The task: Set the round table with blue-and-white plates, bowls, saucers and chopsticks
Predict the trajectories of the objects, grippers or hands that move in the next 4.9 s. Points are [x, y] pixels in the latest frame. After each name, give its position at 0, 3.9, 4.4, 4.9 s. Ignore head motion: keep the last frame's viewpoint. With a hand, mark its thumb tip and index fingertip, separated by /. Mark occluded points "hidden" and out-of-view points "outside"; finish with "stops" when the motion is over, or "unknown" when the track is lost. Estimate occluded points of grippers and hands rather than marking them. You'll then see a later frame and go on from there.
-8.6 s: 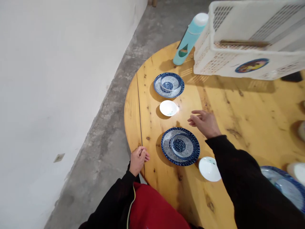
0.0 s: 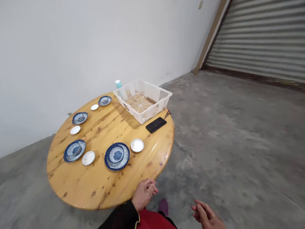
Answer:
bundle of wooden chopsticks: [151, 101] [144, 137] [149, 151] [137, 144]
left hand: [154, 186]/[155, 186] [145, 138]/[139, 133] [149, 150]/[150, 150] [141, 146]/[143, 151]

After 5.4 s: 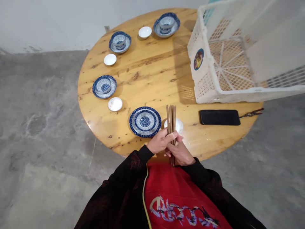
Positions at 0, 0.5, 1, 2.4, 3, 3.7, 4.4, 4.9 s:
bundle of wooden chopsticks: [172, 132] [179, 144] [176, 143] [176, 142] [167, 134] [167, 130] [170, 142] [174, 142]
pair of wooden chopsticks: hidden hidden hidden hidden [199, 139] [181, 134] [175, 124] [174, 124]
left hand: [182, 134]/[181, 138] [178, 148]/[180, 143] [176, 146]/[178, 144] [178, 147]/[176, 145] [172, 137]/[176, 138] [168, 136]/[167, 141] [172, 148]/[172, 154] [176, 148]/[174, 154]

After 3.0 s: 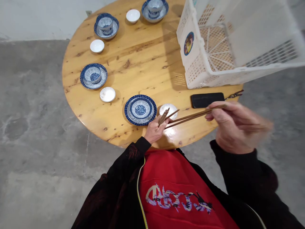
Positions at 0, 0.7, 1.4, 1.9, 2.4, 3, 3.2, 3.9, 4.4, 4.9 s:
bundle of wooden chopsticks: [163, 118] [163, 115] [165, 128] [168, 127] [167, 127] [157, 131] [158, 130] [149, 133] [151, 132] [153, 130]
pair of wooden chopsticks: [195, 116] [175, 118] [168, 111] [168, 111] [168, 109] [168, 111] stops
left hand: [168, 120]/[171, 122] [164, 120]/[163, 126] [168, 133]/[168, 139] [171, 133]/[170, 139] [169, 132]/[168, 136] [158, 135]/[156, 141] [159, 135]/[156, 141] [152, 138]/[151, 144] [153, 137]/[152, 143] [158, 134]/[156, 140]
right hand: [213, 109]/[209, 107] [184, 94]/[186, 96] [168, 91]/[172, 92] [164, 93]/[169, 94] [170, 88]/[172, 93] [188, 124]/[187, 126] [176, 129]/[176, 132] [168, 123]/[165, 124] [168, 123]/[165, 124] [183, 125]/[180, 126]

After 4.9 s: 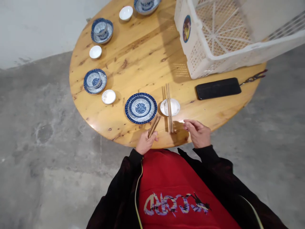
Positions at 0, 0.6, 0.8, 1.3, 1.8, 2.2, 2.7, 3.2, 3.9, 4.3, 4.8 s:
bundle of wooden chopsticks: [153, 127] [167, 136] [170, 141] [179, 157] [166, 158] [123, 159] [96, 167] [99, 155] [82, 140] [75, 134] [70, 124]
pair of wooden chopsticks: hidden hidden hidden hidden hidden hidden hidden hidden [98, 124] [97, 123] [86, 120]
left hand: [158, 132]/[157, 137] [179, 142]/[176, 145] [182, 147]/[178, 152] [193, 163]/[186, 167] [174, 163]/[180, 161] [128, 164]/[142, 159] [97, 175]/[117, 164] [102, 160]/[115, 153] [79, 132]/[88, 128] [73, 127]/[83, 124] [71, 123]/[80, 122]
right hand: [184, 121]/[183, 122] [174, 133]/[172, 130] [178, 138]/[176, 135] [190, 151]/[183, 148] [176, 155]/[177, 158] [123, 156]/[129, 156] [94, 164]/[99, 161] [96, 150]/[100, 149] [103, 122]/[101, 124] [100, 121]/[100, 123] [87, 116]/[91, 116]

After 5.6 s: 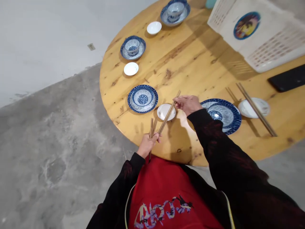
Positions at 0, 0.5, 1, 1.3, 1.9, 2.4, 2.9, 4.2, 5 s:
bundle of wooden chopsticks: [152, 135] [151, 126] [151, 124] [152, 123] [153, 122] [148, 123] [141, 122] [136, 129] [138, 131]
pair of wooden chopsticks: [169, 113] [166, 108] [166, 108] [166, 107] [167, 107] [167, 109] [167, 109] [166, 112] [160, 112]
left hand: [161, 134]/[161, 140] [159, 125]/[159, 132] unknown
right hand: [171, 99]/[176, 100] [168, 95]/[173, 98] [169, 95]/[173, 97] [171, 94]/[174, 97] [170, 95]/[174, 98] [178, 95]/[179, 98] [153, 115]/[153, 116] [164, 114]/[164, 113] [148, 120]/[147, 119]

